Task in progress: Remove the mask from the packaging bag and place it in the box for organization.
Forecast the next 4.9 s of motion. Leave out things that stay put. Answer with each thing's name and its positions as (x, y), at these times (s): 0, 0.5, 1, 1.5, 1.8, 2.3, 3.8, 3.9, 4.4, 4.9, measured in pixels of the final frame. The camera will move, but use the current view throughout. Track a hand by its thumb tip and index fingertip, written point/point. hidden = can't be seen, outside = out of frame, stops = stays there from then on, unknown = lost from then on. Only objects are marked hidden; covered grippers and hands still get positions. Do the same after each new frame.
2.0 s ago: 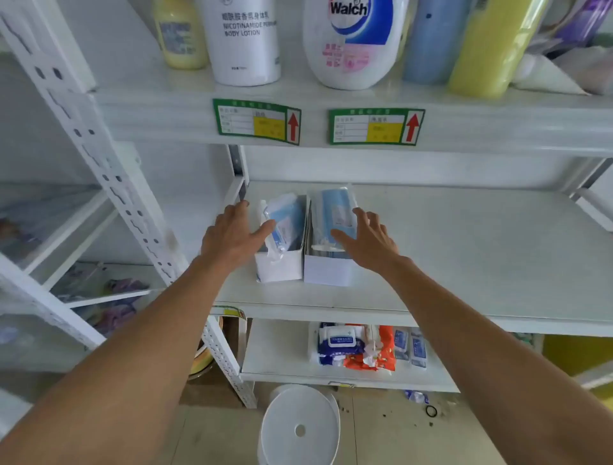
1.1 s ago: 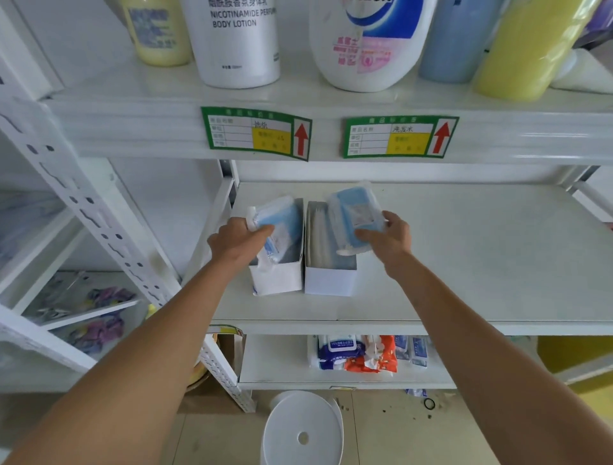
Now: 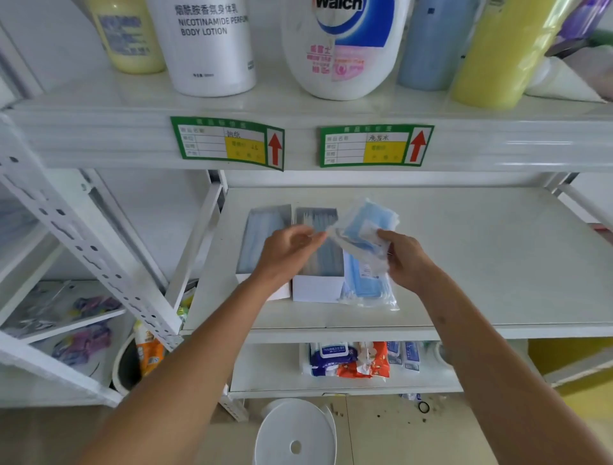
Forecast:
clear pack of blue masks: (365, 233) (367, 259) stops
left hand: (324, 234)/(317, 238) (278, 257)/(270, 247) (268, 255)/(265, 240) (266, 270)/(263, 249) (296, 261)/(302, 248) (293, 267)/(295, 258) (290, 263)/(297, 247) (289, 263)/(296, 245) (280, 258)/(286, 220) (282, 258)/(288, 220)
right hand: (376, 234)/(372, 241) (379, 264)/(383, 272) (321, 242)/(324, 236) (299, 270)/(305, 250) (309, 260)/(310, 254) (315, 257)/(313, 257) (294, 266)/(309, 274) (290, 264)/(307, 277) (285, 265)/(305, 282) (293, 264)/(310, 282)

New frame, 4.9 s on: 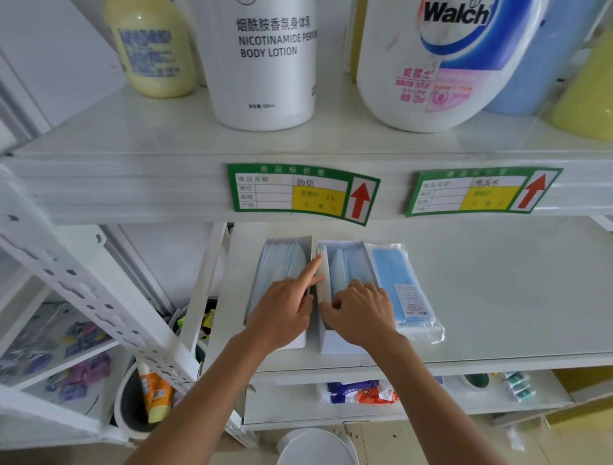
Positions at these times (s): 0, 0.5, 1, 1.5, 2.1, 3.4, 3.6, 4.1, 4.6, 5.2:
wrapped white mask: (324, 280) (330, 271) (298, 250) (233, 269) (236, 269) (234, 273) (235, 273) (236, 272) (233, 265) (284, 272)
wrapped blue mask: hidden hidden hidden hidden hidden hidden hidden hidden (302, 274) (364, 265)
left hand: (312, 292)/(318, 250) (300, 275)/(310, 274) (288, 259)/(293, 270) (221, 280)/(223, 287) (225, 272)/(224, 283) (225, 279)/(230, 280) (226, 280)/(231, 281) (223, 280)/(227, 281) (217, 271)/(214, 280) (264, 266)/(262, 272)
right hand: (324, 298)/(342, 317) (339, 289)/(356, 307) (272, 283)/(281, 289) (281, 293)/(276, 280) (268, 284)/(298, 286) (295, 287)/(283, 276) (293, 282)/(293, 287) (295, 286)/(286, 277) (308, 271)/(301, 260) (384, 260)/(375, 247)

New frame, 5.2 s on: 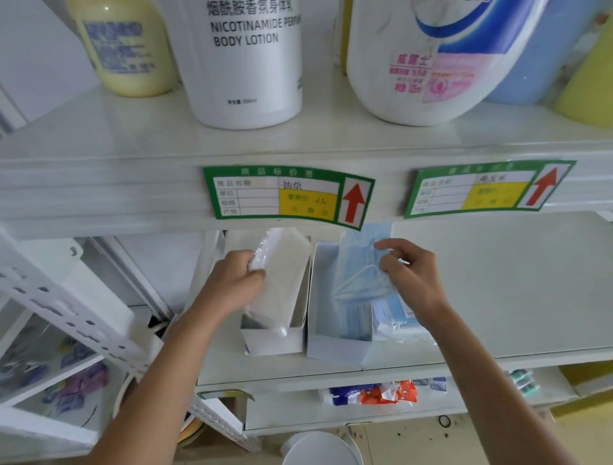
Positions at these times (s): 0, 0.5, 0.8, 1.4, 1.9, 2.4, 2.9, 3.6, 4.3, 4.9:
wrapped white mask: (279, 277) (279, 279) (263, 279) (294, 266) (291, 257) hidden hidden hidden hidden hidden
wrapped blue mask: (362, 266) (377, 268) (389, 279) (378, 290) (368, 293) (354, 285) (320, 281) (342, 260) (333, 271) hidden
left hand: (258, 270)/(257, 277) (260, 258)/(261, 261) (237, 268)/(242, 268) (281, 273)/(278, 265) (301, 282)/(300, 278) (311, 285)/(319, 277) (327, 276)/(327, 273) (329, 274)/(330, 241) (347, 315)/(336, 289) (336, 316)/(358, 288)
right hand: (383, 260)/(373, 247) (398, 267)/(387, 252) (413, 278)/(403, 261) (401, 292)/(388, 274) (388, 293)/(377, 277) (372, 277)/(359, 266) (333, 276)/(328, 258) (360, 313)/(347, 302) (362, 319)/(364, 309) (352, 310)/(355, 311)

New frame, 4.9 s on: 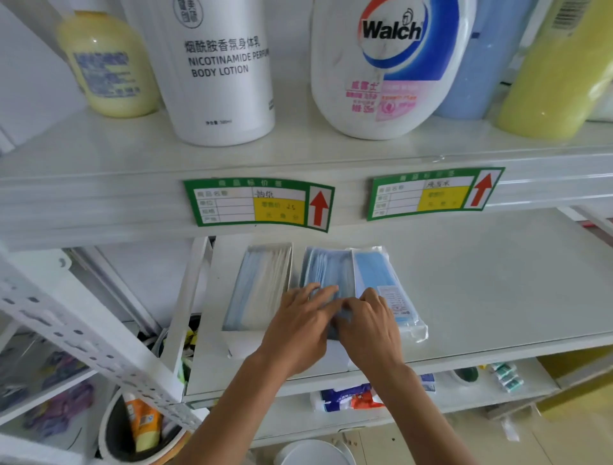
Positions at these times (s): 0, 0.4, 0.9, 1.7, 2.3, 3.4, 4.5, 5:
wrapped white mask: hidden hidden hidden hidden (330, 285) (317, 288) (310, 279) (233, 284)
left hand: (321, 319)/(341, 292) (317, 316)/(326, 292) (322, 313)/(320, 306) (308, 311)/(307, 302) (321, 295)/(318, 304) (310, 281)/(301, 293) (298, 271)/(284, 282) (210, 292)/(205, 296)
right hand: (336, 313)/(339, 314) (346, 312)/(345, 308) (343, 322)/(347, 297) (341, 316)/(352, 303) (335, 316)/(326, 312) (351, 320)/(346, 294) (346, 317)/(337, 299) (318, 312)/(327, 306)

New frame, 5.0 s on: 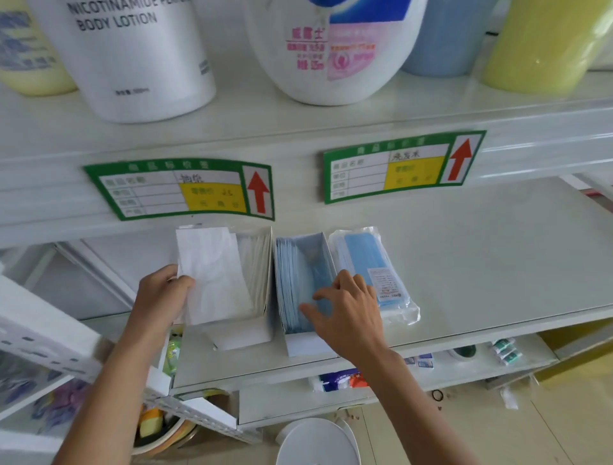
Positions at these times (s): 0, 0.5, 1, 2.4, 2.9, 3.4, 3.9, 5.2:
wrapped white mask: (214, 274) (214, 279) (199, 281) (156, 275) (159, 275) (159, 275) (142, 274) (148, 275)
left hand: (189, 284)/(186, 288) (192, 293)/(193, 294) (179, 297)/(164, 302) (141, 293)/(145, 290) (148, 294)/(149, 296) (150, 294)/(152, 295) (132, 294)/(130, 285) (140, 291)/(134, 278)
right hand: (302, 300)/(313, 293) (307, 302)/(318, 292) (339, 296)/(332, 292) (245, 295)/(251, 276) (251, 297)/(249, 277) (241, 294)/(244, 301) (228, 288)/(254, 304) (251, 289)/(248, 271)

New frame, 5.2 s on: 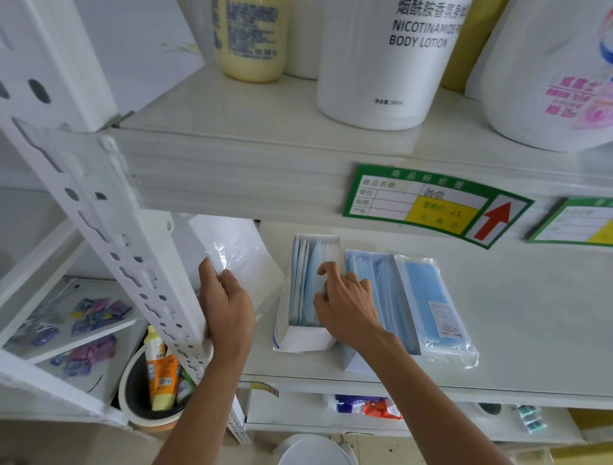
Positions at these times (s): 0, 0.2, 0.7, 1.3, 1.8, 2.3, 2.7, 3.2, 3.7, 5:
wrapped white mask: (237, 259) (236, 259) (237, 259) (247, 259) (297, 278) (309, 285) (306, 271) (306, 268) hidden hidden
wrapped blue mask: hidden hidden (308, 269) (325, 281) (340, 281) (426, 283) (425, 291) (441, 290) (437, 288) (388, 291)
left hand: (224, 272)/(219, 258) (224, 272)/(218, 256) (221, 274)/(225, 275) (222, 269)/(224, 277) (269, 265)/(269, 262) (301, 254)/(302, 253) (316, 281)/(314, 246) (356, 295)/(355, 287) (390, 327)/(396, 313) (370, 327)/(368, 313)
right hand: (319, 294)/(318, 276) (319, 292)/(315, 274) (298, 292)/(300, 296) (337, 283)/(327, 275) (356, 276)/(349, 267) (441, 281)/(444, 270) (439, 296)/(441, 285) (458, 300)/(459, 285) (452, 302)/(453, 287) (397, 286)/(385, 283)

